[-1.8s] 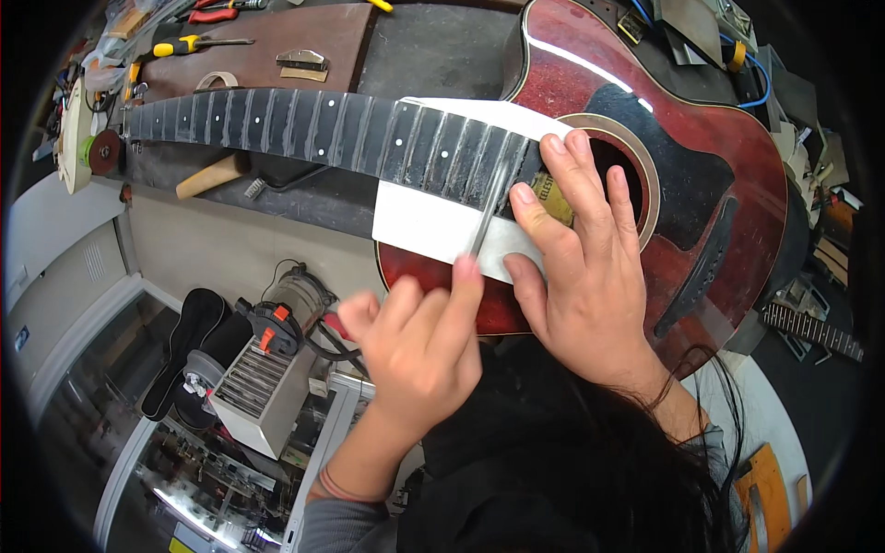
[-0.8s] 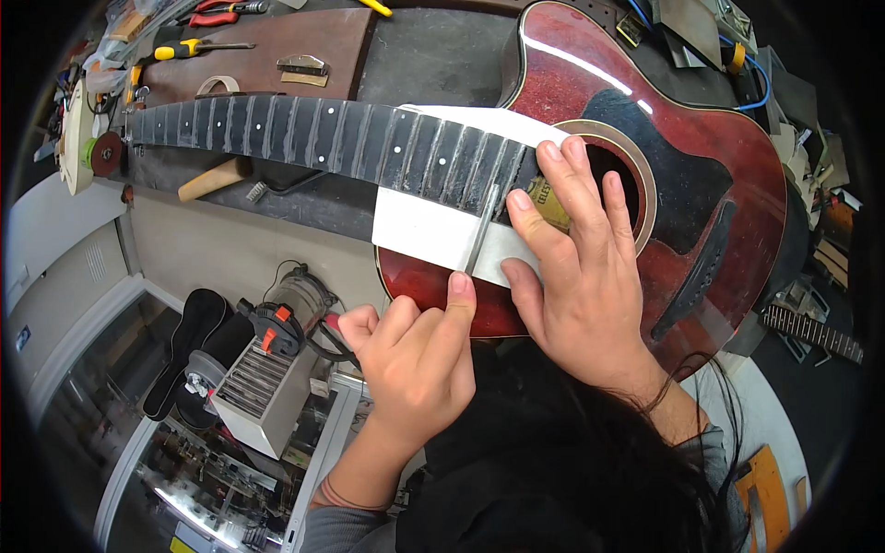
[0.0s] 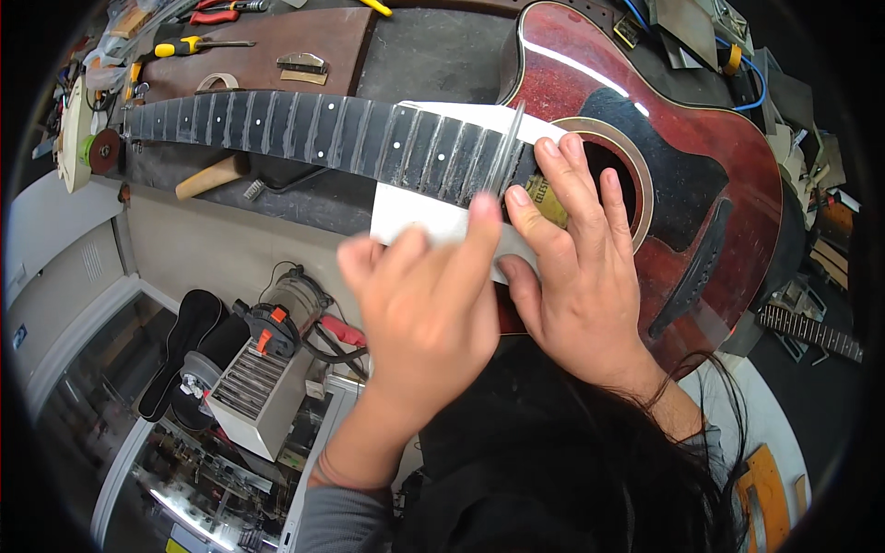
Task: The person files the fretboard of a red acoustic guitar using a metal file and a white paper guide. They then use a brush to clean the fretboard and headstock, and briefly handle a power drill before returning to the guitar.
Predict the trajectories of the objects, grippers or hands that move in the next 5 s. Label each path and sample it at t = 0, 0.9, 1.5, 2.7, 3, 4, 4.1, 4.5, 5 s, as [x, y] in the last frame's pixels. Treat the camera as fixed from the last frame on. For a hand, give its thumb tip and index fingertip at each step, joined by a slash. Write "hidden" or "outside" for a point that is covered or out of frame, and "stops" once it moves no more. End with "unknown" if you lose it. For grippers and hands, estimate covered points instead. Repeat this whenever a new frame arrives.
thin metal file: [506, 152] [483, 223] [506, 207] [531, 130] [530, 133] [512, 186] [531, 137] [523, 166] [292, 279]
left hand: [470, 268]/[484, 212] [458, 304]/[467, 260] [475, 296]/[486, 247] [502, 240]/[515, 176] [487, 261]/[505, 193] [475, 292]/[492, 229] [480, 273]/[499, 208] [482, 264]/[496, 217] [340, 381]/[304, 354]
right hand: [519, 262]/[514, 190] [521, 257]/[524, 196] [525, 258]/[533, 193] [548, 238]/[548, 212] [550, 238]/[545, 212] unknown

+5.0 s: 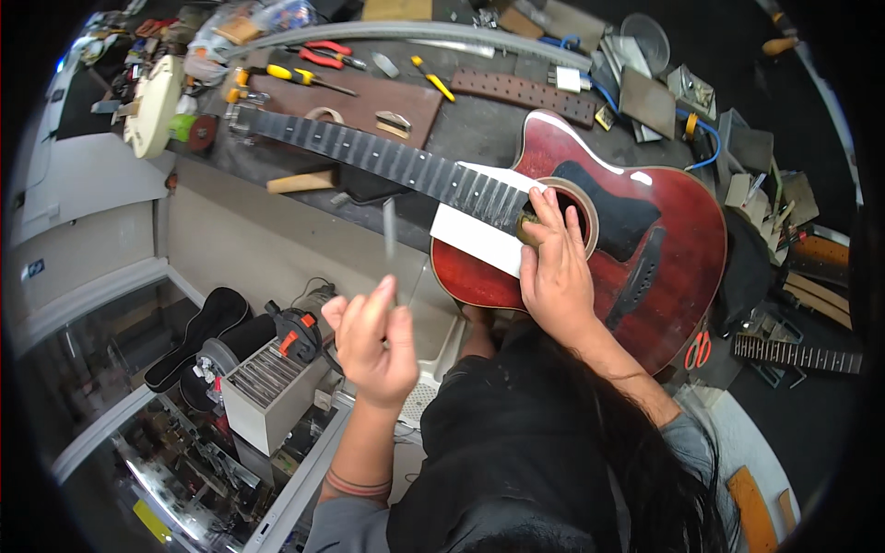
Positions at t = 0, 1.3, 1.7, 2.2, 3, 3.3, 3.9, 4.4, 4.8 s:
thin metal file: [390, 238] [428, 272] [490, 392] [518, 373] [574, 331] [586, 339] [580, 341] [572, 339] [586, 355]
yellow and black paintbrush: [238, 86] [238, 86] [249, 76] [240, 61] [489, 254] [392, 171] [519, 205] [539, 238] [566, 266]
left hand: [398, 307]/[389, 276] [263, 186]/[266, 182] [261, 88]/[269, 76] [238, 70]/[242, 59] [493, 228]/[492, 222] [378, 133]/[386, 154] [543, 193]/[524, 189] [543, 200]/[529, 197] [592, 223]/[571, 227]
right hand: [534, 248]/[532, 224] [407, 302]/[426, 307] [479, 395]/[492, 403] [477, 407]/[479, 411] [564, 354]/[563, 351] [579, 361]/[576, 359] [575, 366]/[576, 361] [569, 364]/[571, 360] [579, 376]/[578, 373]

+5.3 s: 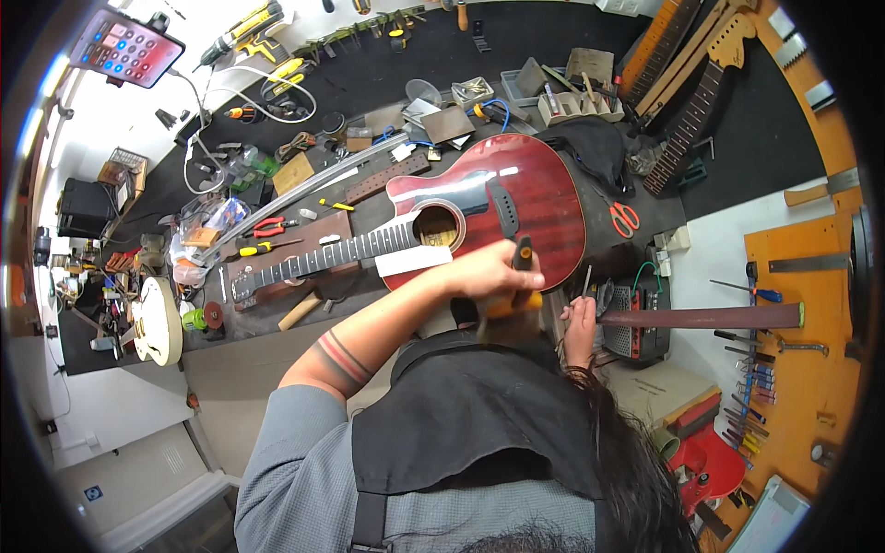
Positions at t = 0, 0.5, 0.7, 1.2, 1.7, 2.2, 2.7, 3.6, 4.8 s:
thin metal file: [586, 282] [612, 298] [610, 300] [594, 272] [466, 263] [378, 291] [336, 353] [327, 371] [359, 317]
yellow and black paintbrush: [520, 296] [544, 263] [537, 302] [289, 298] [367, 282] [311, 364] [268, 405] [297, 449] [317, 393]
left hand: [539, 276]/[526, 285] [544, 266]/[547, 261] [556, 292]/[547, 297] [302, 293]/[305, 304] [351, 296]/[362, 293] [299, 380]/[313, 380] [272, 422]/[281, 424] [275, 441]/[283, 446] [294, 404]/[301, 411]
right hand: [581, 300]/[572, 306] [603, 315]/[593, 320] [604, 317]/[595, 321] [590, 291]/[584, 297] [486, 288]/[477, 276] [405, 306]/[396, 301] [361, 366]/[354, 361] [348, 389]/[342, 384] [385, 328]/[373, 331]

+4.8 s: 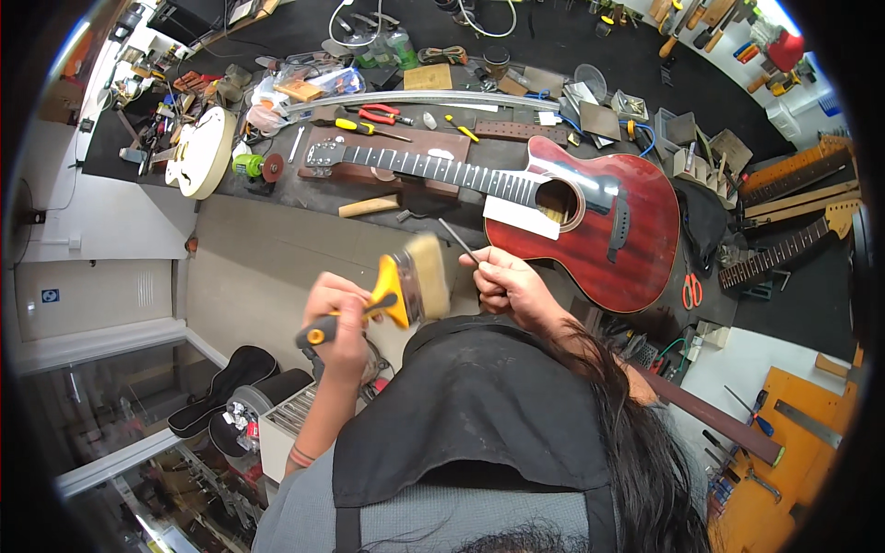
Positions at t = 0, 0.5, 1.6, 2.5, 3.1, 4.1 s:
thin metal file: [459, 241] [470, 252] [468, 256] [472, 251] [467, 242] [452, 226]
yellow and black paintbrush: [390, 294] [402, 259] [390, 250] [399, 303] [398, 309] [356, 248]
left hand: [357, 294]/[360, 305] [368, 283]/[372, 295] [359, 273]/[365, 284] [353, 275]/[362, 291] [359, 280]/[366, 294] [370, 250]/[362, 257]
right hand: [482, 265]/[463, 261] [488, 265]/[469, 262] [492, 265]/[473, 272] [494, 269]/[479, 277] [489, 264]/[473, 271] [468, 245]/[462, 242]

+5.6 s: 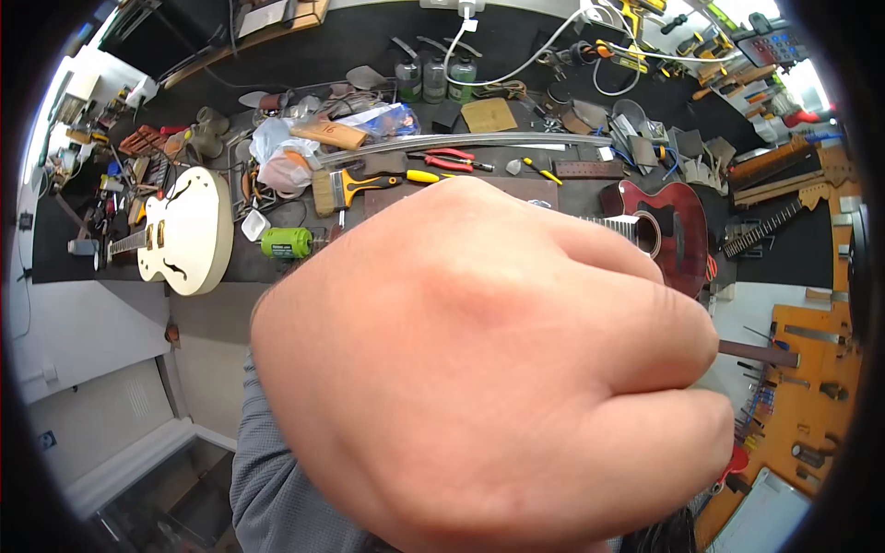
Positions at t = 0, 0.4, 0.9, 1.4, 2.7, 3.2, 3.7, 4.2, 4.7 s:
thin metal file: hidden hidden hidden [556, 249] [501, 372] [516, 357] [481, 333] [474, 315] [475, 317]
red acoustic guitar: [646, 235] [646, 235] [646, 235] [646, 235] [660, 244] [704, 289] [709, 313] [687, 316] [688, 315]
left hand: [612, 537]/[674, 421] outside/[570, 464] [545, 465]/[564, 357] [536, 297]/[526, 285] [528, 367]/[529, 369] [524, 354]/[527, 356] [500, 345]/[502, 346] [493, 329]/[495, 332] [489, 338]/[490, 340]
right hand: [567, 311]/[565, 305] [554, 305]/[552, 300] [553, 298]/[550, 296] [569, 274]/[566, 269] [603, 260]/[591, 248] [743, 284]/[733, 257] [796, 297]/[785, 285] [793, 303]/[782, 292] [795, 311]/[786, 298]

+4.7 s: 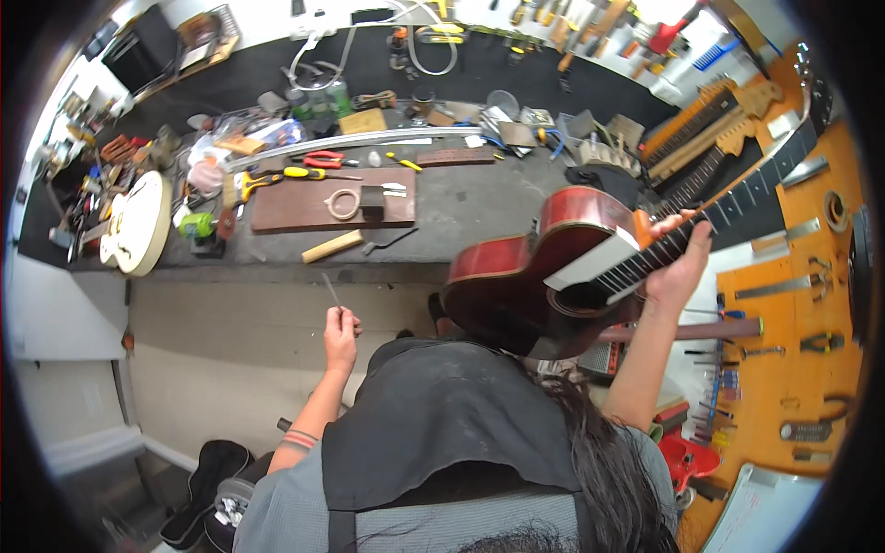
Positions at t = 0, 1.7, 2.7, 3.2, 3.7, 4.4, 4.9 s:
thin metal file: [332, 290] [295, 213] [371, 159] [360, 153] [364, 155] [294, 189] [250, 215]
red acoustic guitar: [584, 288] [514, 189] [505, 186] [502, 187] [496, 189] [499, 194] [484, 179]
black neck support block: [372, 203] [372, 203] [388, 159] [375, 153] [375, 154] hidden hidden
left hand: [346, 312]/[350, 316] [300, 230]/[300, 232] [399, 176]/[373, 162] [389, 163]/[362, 154] [388, 164]/[363, 156] [354, 189]/[335, 192] [255, 222]/[258, 229]
right hand: [705, 223]/[686, 212] [433, 157]/[439, 167] [429, 150]/[433, 162] [421, 152]/[427, 162] [417, 159]/[423, 170] [426, 161]/[430, 159] [391, 221]/[389, 211]

